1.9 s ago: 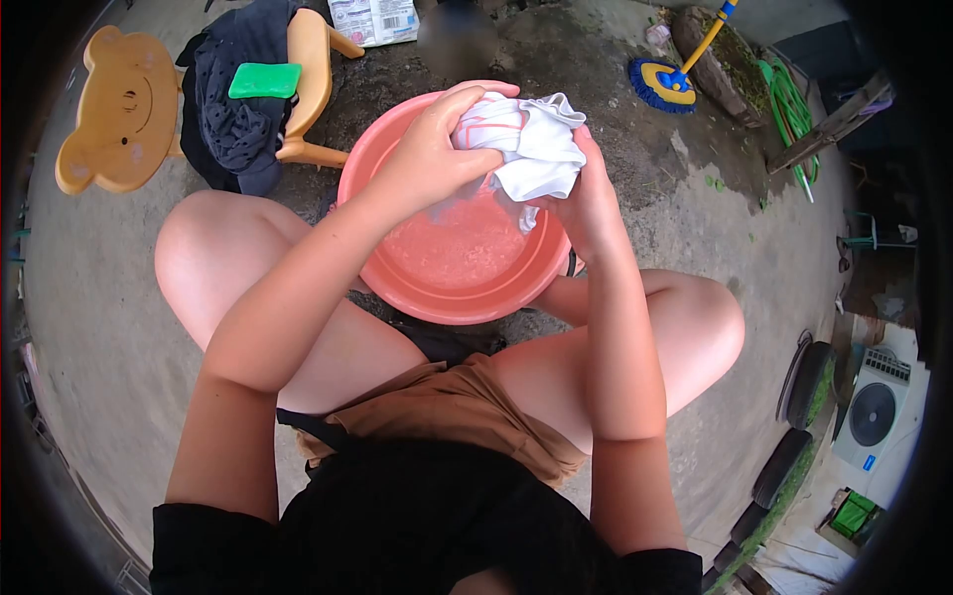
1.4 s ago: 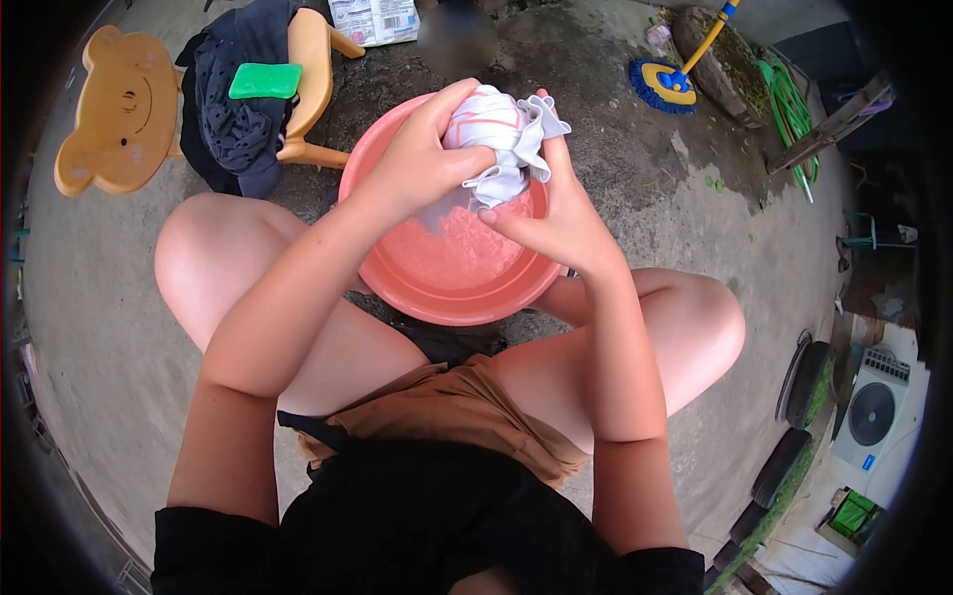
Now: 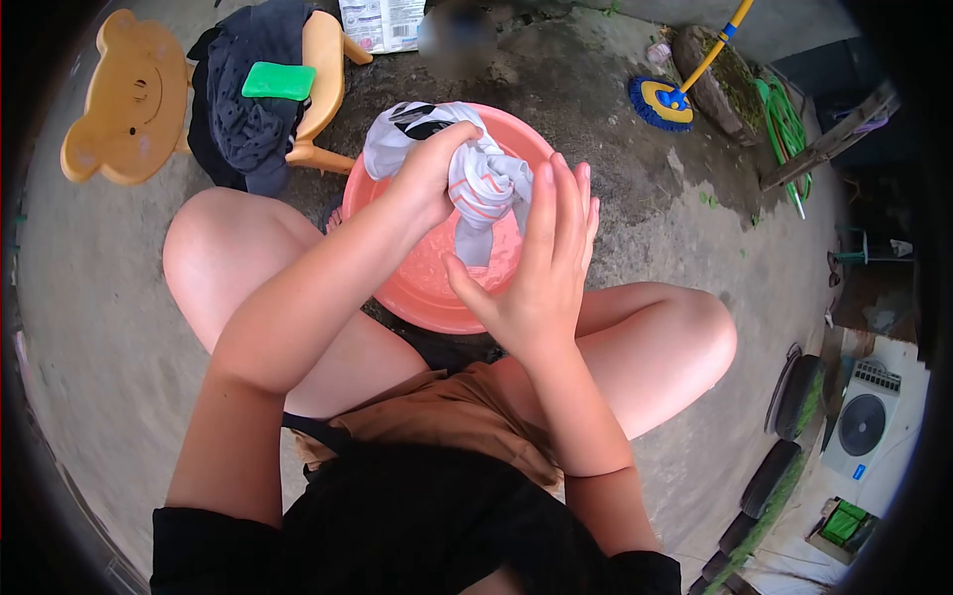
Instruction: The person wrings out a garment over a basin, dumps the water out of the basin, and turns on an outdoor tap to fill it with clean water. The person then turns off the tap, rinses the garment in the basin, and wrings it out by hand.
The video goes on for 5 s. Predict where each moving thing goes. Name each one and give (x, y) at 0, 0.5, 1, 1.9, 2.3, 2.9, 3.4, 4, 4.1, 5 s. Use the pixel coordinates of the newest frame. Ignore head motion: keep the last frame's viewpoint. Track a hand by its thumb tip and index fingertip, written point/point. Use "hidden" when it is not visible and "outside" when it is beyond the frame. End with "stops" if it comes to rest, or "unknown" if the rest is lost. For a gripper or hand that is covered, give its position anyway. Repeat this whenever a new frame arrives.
white garment with black and pink print: (469, 174) (459, 159) (484, 224) (470, 194) (470, 214) (529, 178) (525, 190) (543, 162) (541, 161) (544, 136)
left hand: (479, 128)/(488, 130) (492, 156)/(498, 154) (508, 188)/(519, 187) (454, 133)/(474, 132) (494, 151)/(530, 162) (480, 196)/(499, 149) (504, 162)/(527, 125) (506, 146)/(459, 171) (501, 154)/(463, 207) (520, 154)/(532, 160)
right hand: (471, 259)/(549, 165) (464, 211)/(504, 171) (472, 247)/(456, 229) (440, 163)/(489, 134) (481, 151)/(496, 120) (537, 183)/(531, 164) (532, 186)/(518, 155) (563, 167)/(549, 147) (566, 166)/(552, 145) (577, 133)/(568, 119)

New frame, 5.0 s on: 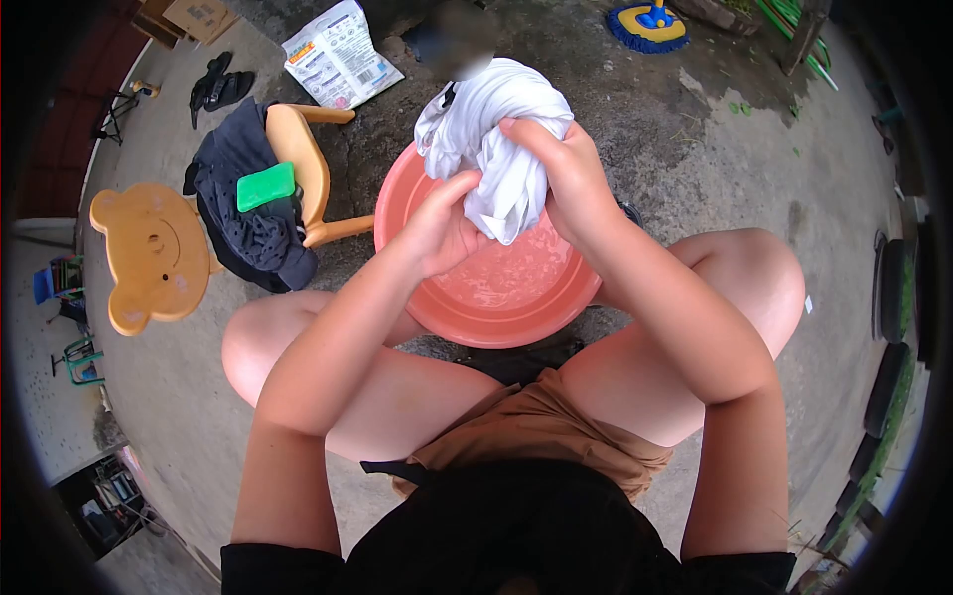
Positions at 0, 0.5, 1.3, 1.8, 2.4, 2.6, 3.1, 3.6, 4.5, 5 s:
white garment with black and pink print: (493, 140) (490, 144) (483, 157) (474, 151) (443, 142) (466, 168) (456, 193) (490, 197) (521, 221) (515, 145)
left hand: (479, 170)/(505, 163) (480, 189)/(506, 192) (471, 168)/(534, 183) (533, 225)/(528, 196) (447, 223)/(445, 192) (460, 262)/(473, 228) (448, 294)/(474, 245) (477, 297)/(493, 256) (455, 170)/(444, 149) (476, 169)/(424, 135)
right hand: (511, 126)/(503, 112) (518, 119)/(501, 117) (520, 113)/(498, 123) (484, 163)/(498, 127) (500, 158)/(488, 119) (487, 189)/(496, 69) (461, 241)/(455, 113) (478, 180)/(497, 123) (488, 208)/(477, 210) (527, 133)/(528, 102)

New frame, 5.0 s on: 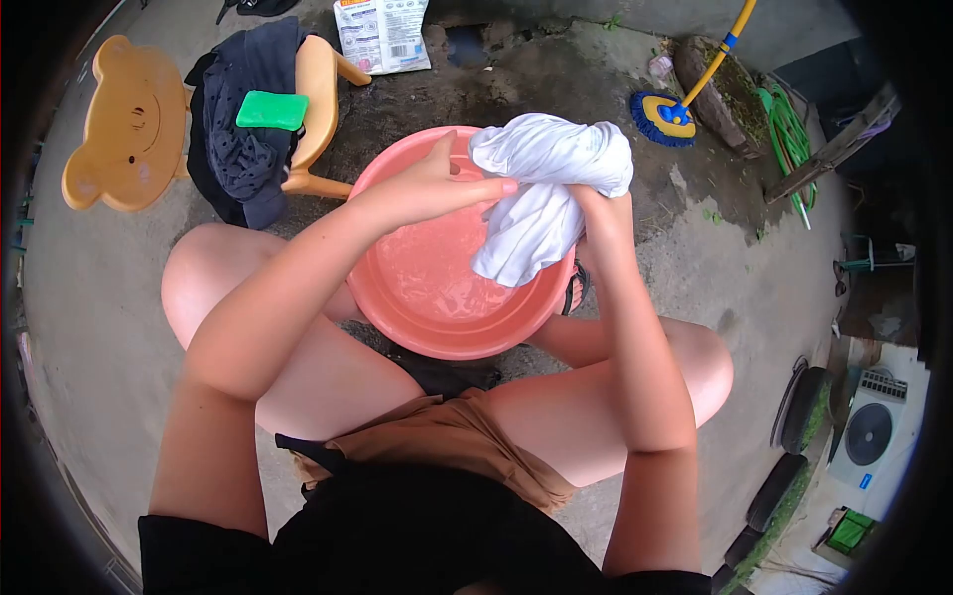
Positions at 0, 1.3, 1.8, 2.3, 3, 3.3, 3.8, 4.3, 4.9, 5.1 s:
white garment with black and pink print: (545, 181) (523, 187) (525, 175) (517, 223) (551, 224) (526, 220) (511, 204) (491, 177) (486, 199) (478, 209)
left hand: (507, 187)/(458, 134) (531, 263)/(534, 247) (517, 254)/(520, 235) (483, 294)/(491, 264) (465, 235)/(487, 199) (450, 204)/(473, 164) (468, 197)/(473, 151) (482, 164)/(487, 138) (504, 170)/(509, 171) (495, 180)/(504, 189)
right hand: (563, 177)/(570, 151) (548, 171)/(533, 159) (573, 179)/(586, 134) (563, 236)/(571, 175) (610, 198)/(598, 165) (588, 210)/(593, 230) (579, 201)/(572, 192) (568, 201)/(552, 205) (514, 267)/(524, 207) (521, 254)/(548, 191)

